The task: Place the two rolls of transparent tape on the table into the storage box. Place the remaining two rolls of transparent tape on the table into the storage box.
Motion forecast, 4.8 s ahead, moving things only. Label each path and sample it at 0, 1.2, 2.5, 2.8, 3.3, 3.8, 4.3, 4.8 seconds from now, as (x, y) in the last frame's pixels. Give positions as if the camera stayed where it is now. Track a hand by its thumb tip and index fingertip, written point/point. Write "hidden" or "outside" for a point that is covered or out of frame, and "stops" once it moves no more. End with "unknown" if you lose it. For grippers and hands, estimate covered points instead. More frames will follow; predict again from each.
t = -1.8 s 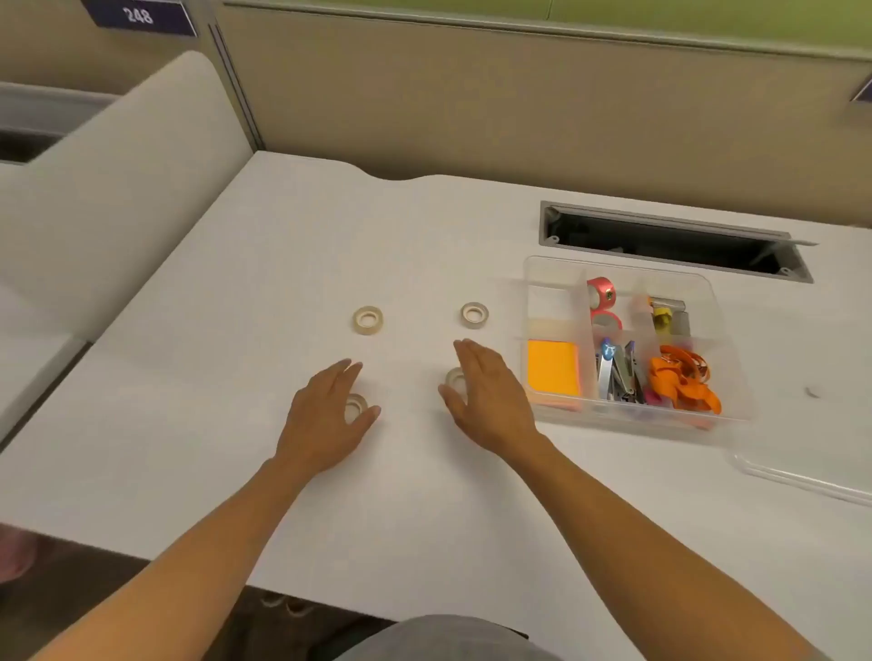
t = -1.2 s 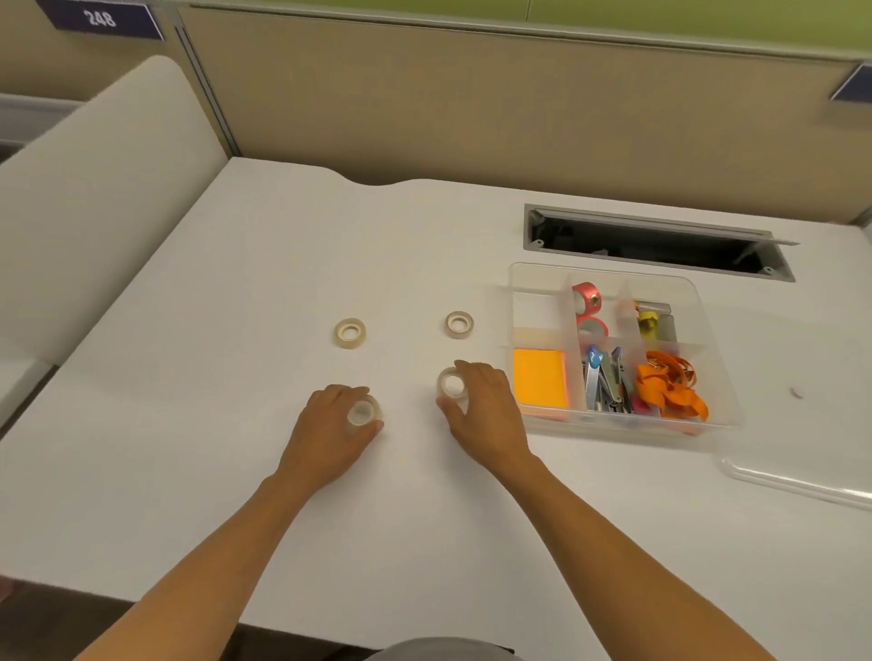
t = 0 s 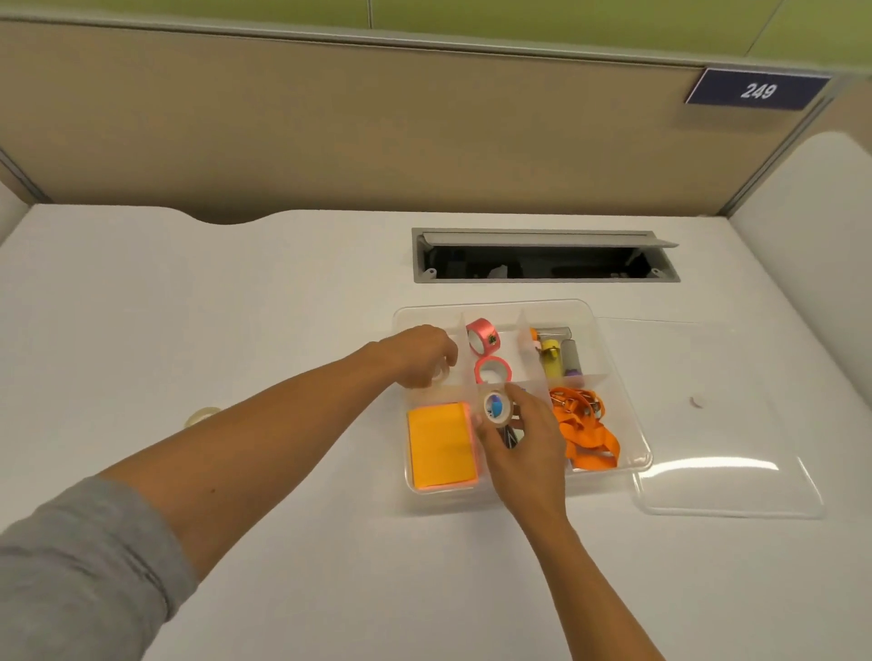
transparent tape roll: (497, 406) (424, 341) (431, 345) (431, 345) (431, 345) (431, 345) hidden hidden
yellowish transparent tape roll: (203, 417) (203, 417) hidden hidden (257, 413) (402, 345) hidden hidden
transparent tape roll: (343, 391) (343, 391) (343, 391) (341, 385) (337, 374) (481, 366) stops
left hand: (438, 378)/(453, 360) (407, 369)/(393, 338) (275, 401)/(261, 371) (236, 445)/(224, 398) (264, 426)/(267, 392) (415, 361)/(415, 323) (447, 349)/(441, 324) (450, 346)/(439, 333)
right hand: (477, 413)/(500, 385) (414, 350)/(429, 336) (331, 359)/(340, 334) (335, 410)/(334, 381) (324, 386)/(329, 351) (464, 369)/(482, 338) (475, 369)/(492, 340) (469, 368)/(485, 335)

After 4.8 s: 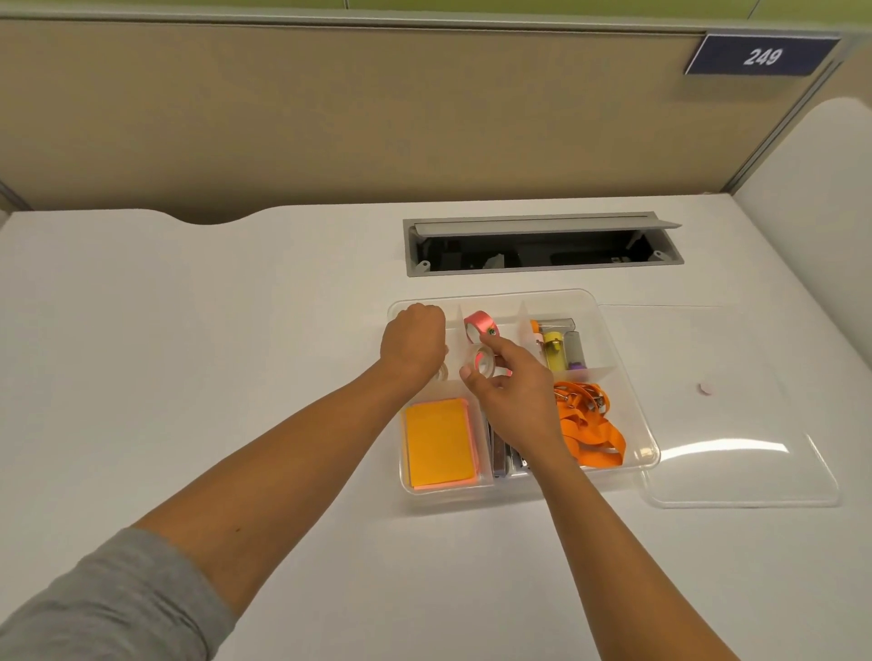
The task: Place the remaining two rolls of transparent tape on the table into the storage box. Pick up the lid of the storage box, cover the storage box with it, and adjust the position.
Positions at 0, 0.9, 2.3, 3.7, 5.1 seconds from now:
transparent tape roll: (484, 363) (422, 368) hidden (430, 368) (430, 368)
left hand: (446, 342)/(434, 329) (397, 368)/(389, 357) (397, 370)/(389, 360) (396, 361)/(379, 356) (408, 442)/(405, 442)
right hand: (464, 365)/(480, 330) (416, 367)/(431, 344) (403, 355)/(432, 321) (414, 320)/(445, 301) (732, 523)/(764, 530)

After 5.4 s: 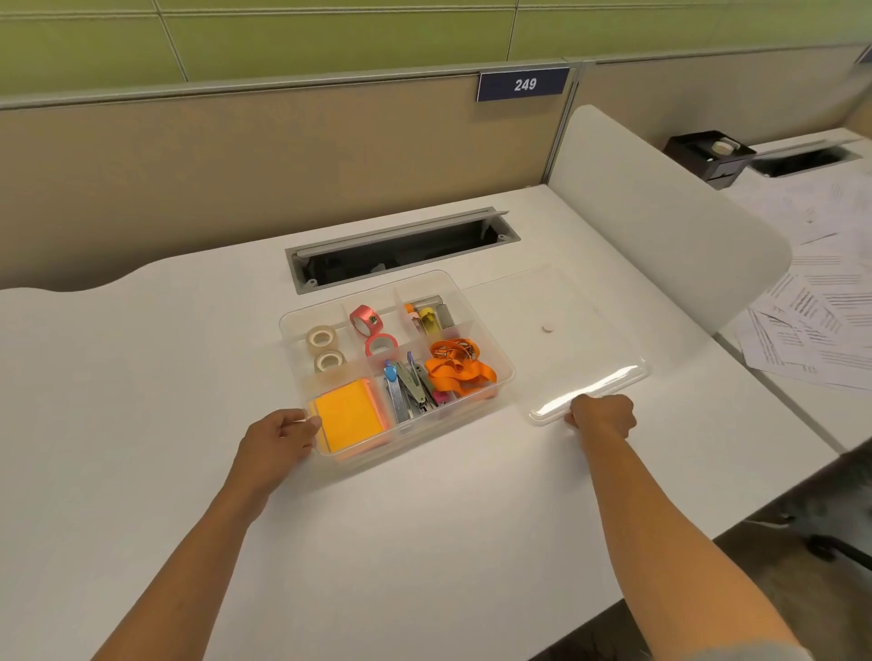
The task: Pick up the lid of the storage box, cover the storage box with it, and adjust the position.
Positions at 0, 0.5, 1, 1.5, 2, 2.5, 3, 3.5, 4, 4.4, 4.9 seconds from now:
clear plastic box lid: (549, 333) (542, 329) (561, 263) (387, 269) (358, 349) (390, 355) (393, 354) (393, 360) (394, 360) (394, 363) (396, 370)
left hand: (318, 418)/(312, 417) (311, 412)/(311, 409) (282, 386)/(278, 384) (211, 347)/(246, 358) (215, 394)/(220, 375) (280, 393)/(270, 374) (298, 388)/(290, 373) (301, 389)/(293, 377) (296, 396)/(296, 385) (299, 392)/(291, 379) (332, 311)/(295, 297)
right hand: (575, 415)/(583, 410) (574, 389)/(580, 381) (590, 339)/(606, 328) (513, 293)/(498, 287) (472, 316)/(463, 302) (475, 311)/(473, 301) (469, 301)/(471, 289) (474, 312)/(473, 302) (474, 312)/(473, 305) (473, 310)/(473, 302) (425, 293)/(438, 268)

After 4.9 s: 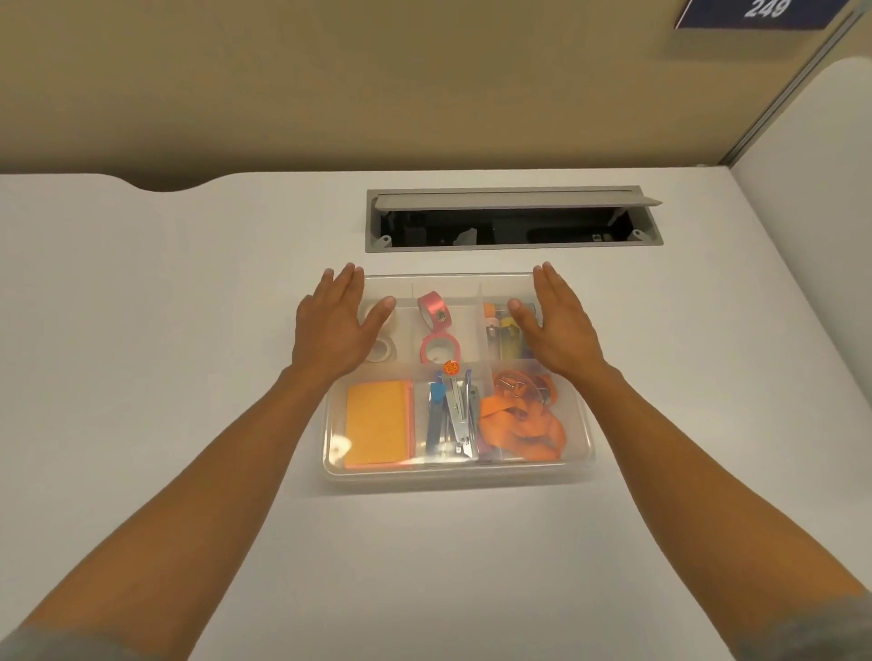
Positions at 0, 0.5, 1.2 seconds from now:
right hand: (510, 302)/(538, 268) (507, 299)/(536, 267) (582, 369)/(579, 387)

